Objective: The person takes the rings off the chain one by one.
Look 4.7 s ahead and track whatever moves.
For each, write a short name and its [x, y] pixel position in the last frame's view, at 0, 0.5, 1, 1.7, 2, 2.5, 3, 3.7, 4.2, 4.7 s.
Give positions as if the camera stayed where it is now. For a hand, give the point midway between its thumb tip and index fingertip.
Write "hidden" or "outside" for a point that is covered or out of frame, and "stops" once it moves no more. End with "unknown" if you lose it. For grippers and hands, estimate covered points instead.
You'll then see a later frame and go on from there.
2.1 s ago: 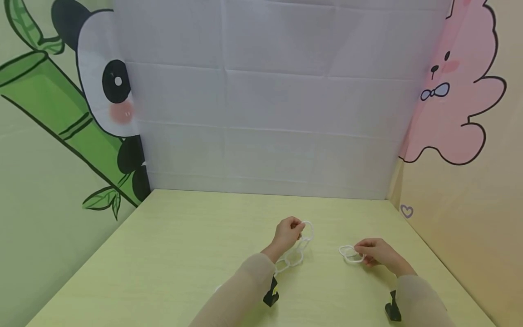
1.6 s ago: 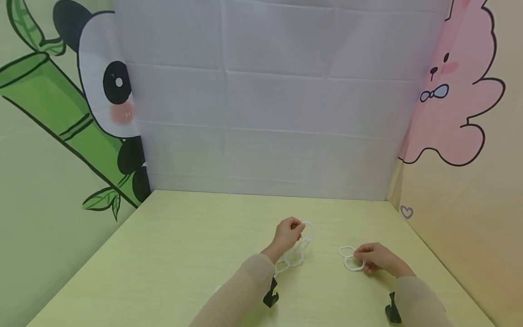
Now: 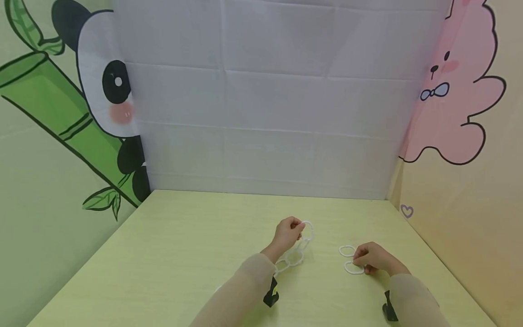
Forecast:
right hand: [346, 261] [346, 256] [340, 242] [323, 233] [315, 230] [307, 232] stops

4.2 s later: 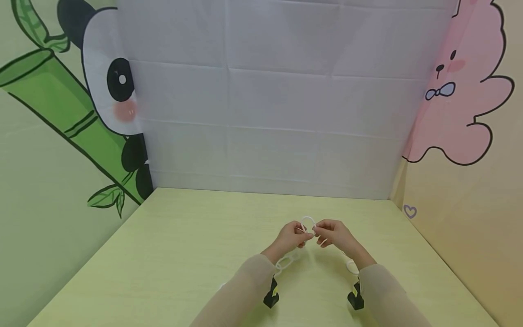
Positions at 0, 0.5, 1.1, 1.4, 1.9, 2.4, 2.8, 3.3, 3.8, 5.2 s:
white plastic ring: [307, 225] [310, 227] [314, 229] [315, 232] [314, 238] [314, 241] [313, 242] [314, 242] [314, 241] [323, 236]
right hand: [306, 229] [309, 228] [312, 227] [311, 229] [308, 233] [308, 233] [307, 236] [308, 237] [308, 237] [318, 231]

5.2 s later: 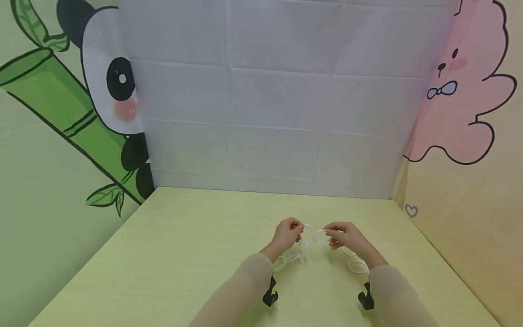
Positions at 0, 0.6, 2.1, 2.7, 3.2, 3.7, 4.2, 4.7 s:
white plastic ring: [322, 236] [328, 237] [331, 251] [332, 255] stops
right hand: [318, 230] [322, 231] [327, 248] [328, 252] [327, 251] [321, 243] [318, 240] [313, 234]

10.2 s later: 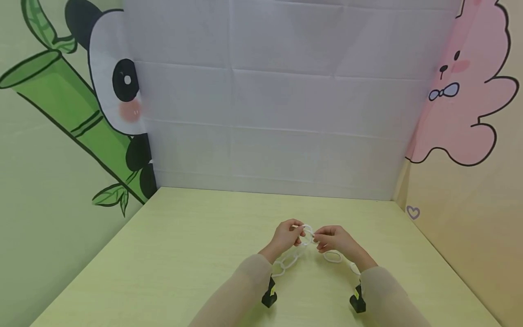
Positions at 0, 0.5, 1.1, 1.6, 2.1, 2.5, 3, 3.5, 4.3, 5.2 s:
white plastic ring: [311, 234] [312, 237] [314, 238] [314, 239] [312, 241] [313, 243] [320, 239] [327, 239] [332, 241] [336, 240]
right hand: [306, 237] [306, 237] [307, 237] [308, 236] [305, 238] [306, 236] [315, 234] [324, 235] [329, 238] [333, 239]

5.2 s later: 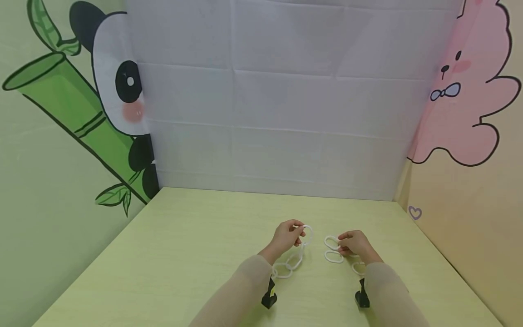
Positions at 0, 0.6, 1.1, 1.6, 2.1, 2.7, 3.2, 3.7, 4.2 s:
right hand: [331, 241] [333, 241] [325, 234] [316, 226] [306, 228] [304, 230] [302, 232] [304, 230] [308, 227]

